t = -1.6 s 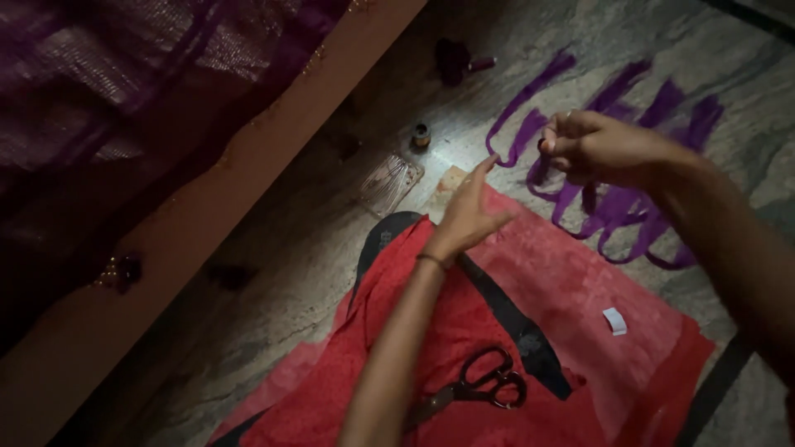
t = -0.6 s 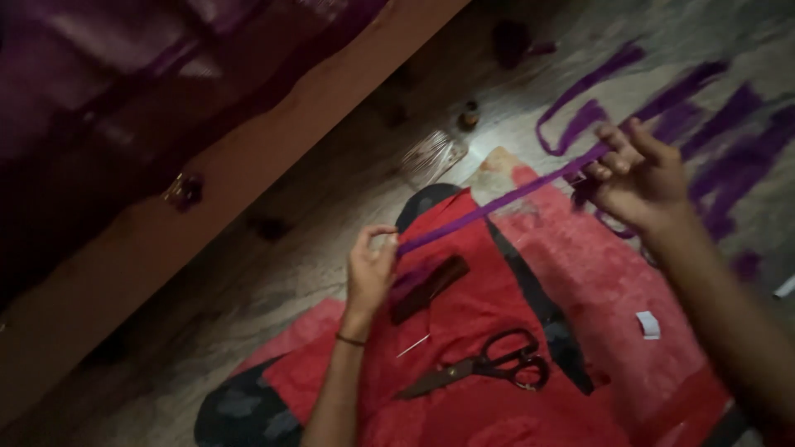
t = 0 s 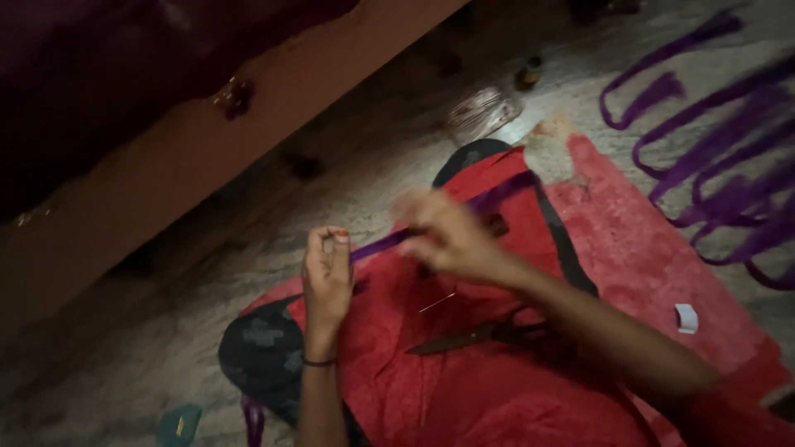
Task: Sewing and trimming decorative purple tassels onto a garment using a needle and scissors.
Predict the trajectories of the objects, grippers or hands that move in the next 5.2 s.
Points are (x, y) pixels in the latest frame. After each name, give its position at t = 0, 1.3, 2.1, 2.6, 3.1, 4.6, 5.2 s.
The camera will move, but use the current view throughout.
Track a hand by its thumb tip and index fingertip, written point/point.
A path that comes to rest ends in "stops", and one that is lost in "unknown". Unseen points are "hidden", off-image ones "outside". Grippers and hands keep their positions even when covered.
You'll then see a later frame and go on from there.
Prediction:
purple thread bundle: (388, 242) (358, 284) (414, 249) (410, 246) (417, 253) (417, 256) (413, 258)
dark brown comb: (478, 233) (478, 233) (448, 246) (496, 183) (560, 183) (588, 218) (588, 218)
left hand: (343, 234)/(346, 235) (284, 295)/(271, 284) (382, 245)/(384, 237) (366, 247)/(365, 238) (373, 260)/(375, 251) (348, 284)/(348, 277) (341, 284)/(339, 278)
right hand: (400, 252)/(399, 225) (437, 220)/(443, 227) (477, 251)/(471, 234) (520, 212)/(517, 196) (576, 185)/(573, 175) (529, 227)/(515, 224) (518, 190)/(519, 199)

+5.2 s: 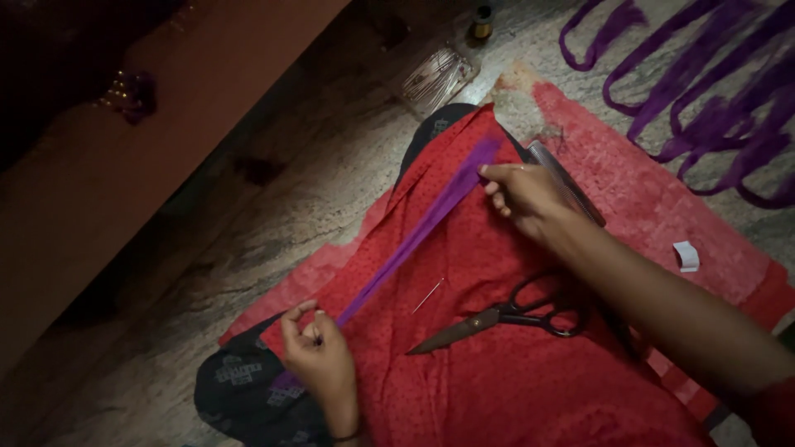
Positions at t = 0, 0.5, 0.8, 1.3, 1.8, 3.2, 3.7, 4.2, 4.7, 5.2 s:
purple thread bundle: (391, 264) (392, 265) (391, 266) (391, 273) (323, 327) (304, 383) (299, 386) (280, 401) stops
sewing needle: (427, 296) (427, 296) (427, 296) (427, 296) hidden hidden hidden hidden (369, 237) (351, 291)
left hand: (320, 312)/(316, 306) (311, 320)/(307, 313) (311, 322)/(307, 317) (315, 322)/(312, 316) (273, 317)/(263, 308) (359, 305)/(352, 302) (359, 318)/(353, 311) (340, 313)/(334, 299) (334, 310)/(336, 301) (343, 311)/(347, 304)
right hand: (483, 168)/(485, 176) (494, 172)/(491, 176) (493, 169)/(493, 179) (501, 163)/(509, 173) (340, 315)/(330, 317) (377, 303)/(376, 302) (375, 274)/(368, 277) (418, 314)/(425, 309) (397, 252)/(390, 251) (380, 276)/(378, 282)

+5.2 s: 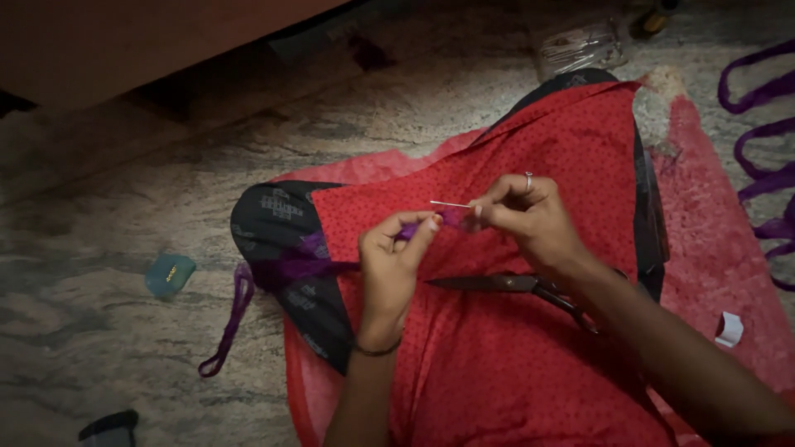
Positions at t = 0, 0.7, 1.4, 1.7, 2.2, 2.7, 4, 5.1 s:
sewing needle: (453, 205) (474, 214) (435, 213) (429, 214) (429, 215) (425, 220) hidden hidden
left hand: (433, 220)/(438, 216) (440, 226)/(443, 221) (409, 217)/(412, 211) (401, 215)/(405, 211) (400, 215)/(408, 221) (399, 215)/(409, 208) (384, 218)/(371, 180) (400, 204)/(407, 178)
right hand: (483, 207)/(478, 211) (489, 211)/(495, 213) (459, 213)/(467, 216) (451, 217)/(460, 223) (452, 217)/(458, 227) (451, 232)/(458, 241) (432, 233)/(420, 237) (450, 223)/(437, 212)

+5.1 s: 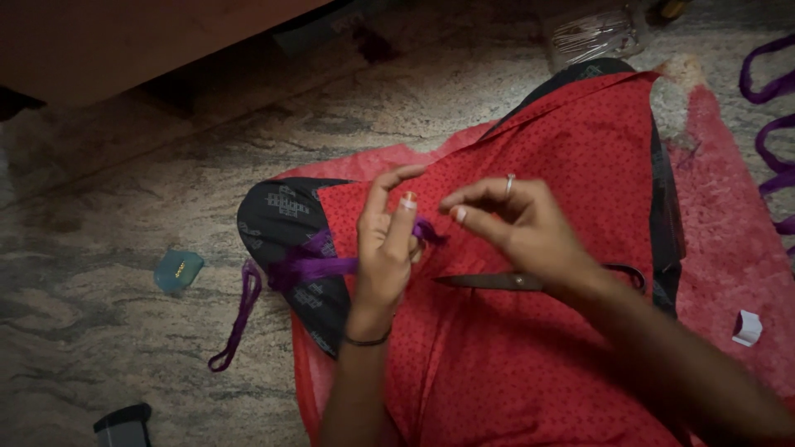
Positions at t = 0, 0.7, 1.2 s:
left hand: (408, 198)/(416, 171) (419, 204)/(434, 179) (428, 203)/(431, 173)
right hand: (460, 218)/(447, 206) (456, 207)/(447, 210) (473, 196)/(453, 180)

